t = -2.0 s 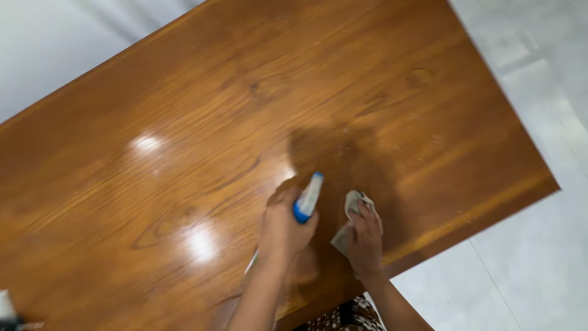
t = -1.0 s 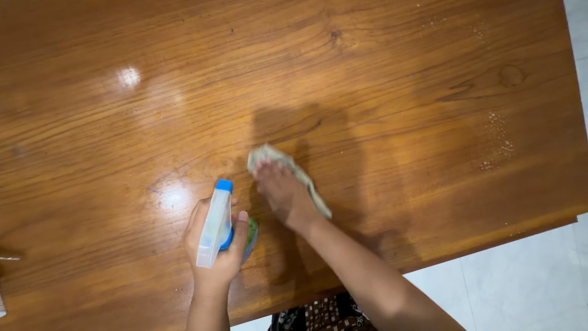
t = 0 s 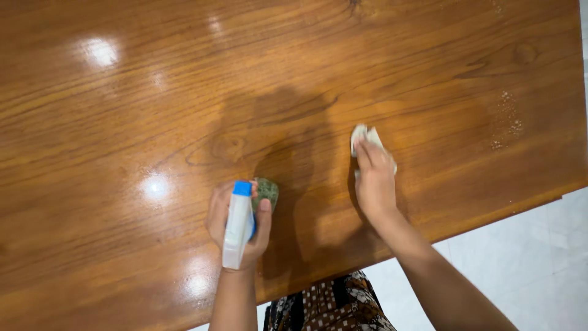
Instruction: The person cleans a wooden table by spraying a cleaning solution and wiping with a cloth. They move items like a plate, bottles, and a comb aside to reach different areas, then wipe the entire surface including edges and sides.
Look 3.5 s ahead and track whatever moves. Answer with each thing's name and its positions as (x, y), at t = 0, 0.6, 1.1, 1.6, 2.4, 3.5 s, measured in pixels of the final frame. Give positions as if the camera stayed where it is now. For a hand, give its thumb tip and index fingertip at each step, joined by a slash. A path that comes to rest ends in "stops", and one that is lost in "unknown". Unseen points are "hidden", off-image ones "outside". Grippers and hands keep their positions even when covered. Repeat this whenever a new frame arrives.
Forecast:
spray bottle with blue nozzle: (248, 215) (267, 205) (240, 194) (245, 177) (336, 232) (336, 232)
beige cleaning cloth: (369, 145) (376, 115) (343, 127) (373, 163) (368, 201) outside
left hand: (264, 197)/(252, 188) (293, 205)/(252, 175) (271, 191)/(242, 171) (275, 176)/(237, 163) (364, 241)/(357, 226) (445, 158)/(436, 132)
right hand: (367, 162)/(359, 139) (379, 126)/(372, 106) (332, 143)/(320, 126) (363, 177)/(352, 162) (348, 223)/(339, 202) outside

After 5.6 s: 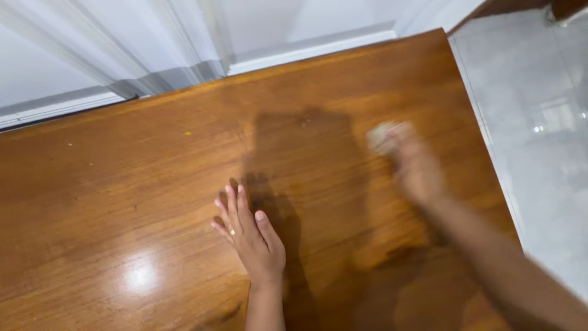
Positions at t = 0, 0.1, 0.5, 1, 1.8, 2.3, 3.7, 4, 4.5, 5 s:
spray bottle with blue nozzle: outside outside outside outside outside outside (68, 275) (73, 251) (75, 236) outside
beige cleaning cloth: (388, 138) (446, 101) (379, 62) (305, 71) (216, 62) (206, 124) (210, 201) (211, 200) (210, 195) (229, 109)
left hand: (257, 212)/(239, 188) (255, 213)/(238, 189) (252, 203)/(233, 181) (238, 212)/(219, 189) (264, 236)/(251, 210) outside (105, 225)/(97, 200) (129, 182)/(79, 179) (128, 162)/(73, 158) outside
right hand: (402, 136)/(389, 131) (449, 99)/(445, 90) (377, 60)/(375, 52) (305, 86)/(292, 69) (221, 78)/(212, 71) (217, 142)/(198, 127) (208, 211)/(204, 195) (208, 209)/(204, 192) (207, 206)/(203, 189) (227, 126)/(219, 108)

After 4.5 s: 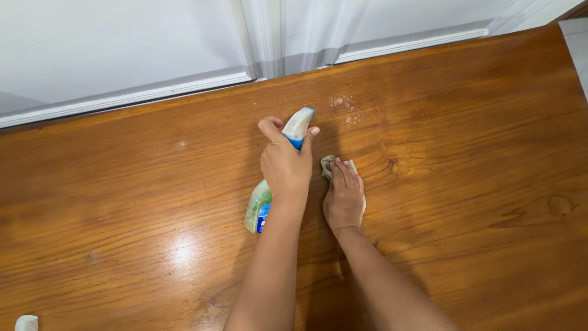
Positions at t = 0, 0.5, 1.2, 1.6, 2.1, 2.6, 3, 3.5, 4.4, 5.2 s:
spray bottle with blue nozzle: (274, 179) (166, 176) (150, 197) stops
beige cleaning cloth: (337, 170) (359, 101) (356, 125) (359, 121) (351, 128) (285, 196) (277, 107) (295, 96) (280, 115) (272, 156)
left hand: (315, 127)/(277, 122) (179, 151)/(115, 160) (254, 210)/(232, 193) (258, 212)/(235, 194) (256, 210)/(233, 190) (259, 211)/(236, 189) (250, 214)/(229, 192) (256, 212)/(230, 190) (250, 206)/(225, 185) (206, 194)/(152, 197)
right hand: (333, 179)/(332, 164) (354, 115)/(350, 100) (352, 129)/(342, 107) (352, 123)/(345, 104) (350, 136)/(339, 112) (276, 212)/(263, 194) (278, 116)/(271, 96) (277, 106)/(290, 83) (281, 132)/(266, 118) (277, 156)/(264, 150)

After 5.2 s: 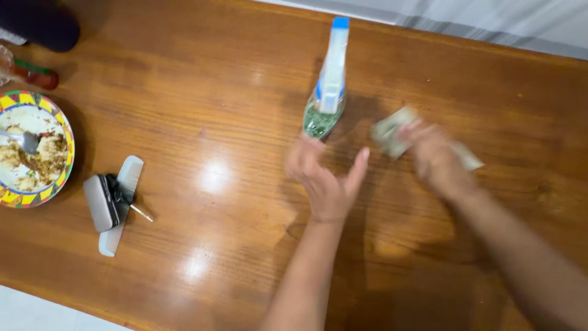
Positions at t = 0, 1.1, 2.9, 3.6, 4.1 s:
spray bottle with blue nozzle: (327, 97) (230, 160) outside outside outside
beige cleaning cloth: (415, 136) (370, 108) outside outside (487, 290)
left hand: (361, 152)/(317, 139) (257, 157)/(231, 135) outside outside outside
right hand: (421, 137)/(409, 127) (370, 119)/(361, 114) outside outside (482, 311)/(469, 295)

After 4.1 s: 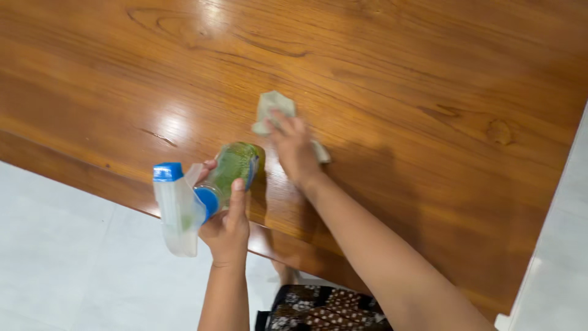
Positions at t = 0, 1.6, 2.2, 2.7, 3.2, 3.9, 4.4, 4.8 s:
spray bottle with blue nozzle: (214, 191) (264, 220) (311, 214) (322, 210) (347, 217) (360, 163) stops
beige cleaning cloth: (283, 121) (323, 188) (387, 205) (540, 151) (525, 200) (577, 148) (564, 181) (538, 204)
left hand: (239, 183)/(207, 170) (284, 204)/(256, 200) (326, 205)/(303, 195) (338, 200)/(314, 190) (355, 225)/(325, 229) (437, 281)/(441, 271) (431, 266)/(435, 258) (413, 289)/(416, 282)
right hand: (276, 140)/(267, 124) (327, 198)/(323, 183) (388, 221)/(386, 205) (518, 159)/(518, 148) (531, 213)/(533, 203) (574, 157)/(582, 143) (579, 193)/(570, 192) (504, 203)/(512, 193)

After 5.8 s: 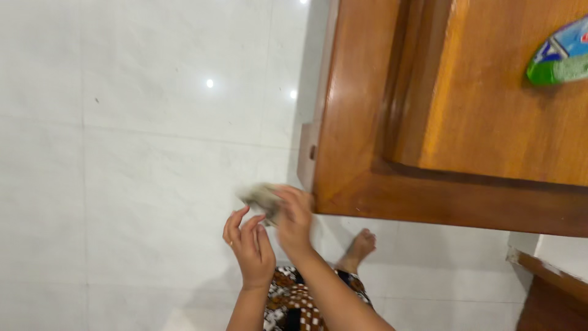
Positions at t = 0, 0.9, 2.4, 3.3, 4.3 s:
beige cleaning cloth: (265, 201) (355, 147) (293, 50) (327, 102) (265, 21)
left hand: (261, 228)/(264, 219) (296, 157)/(300, 144) (247, 112)/(249, 99) (278, 157)/(283, 148) (210, 103)/(217, 97)
right hand: (284, 207)/(279, 197) (343, 155)/(356, 143) (283, 74)/(283, 58) (322, 105)/(320, 92) (271, 50)/(259, 19)

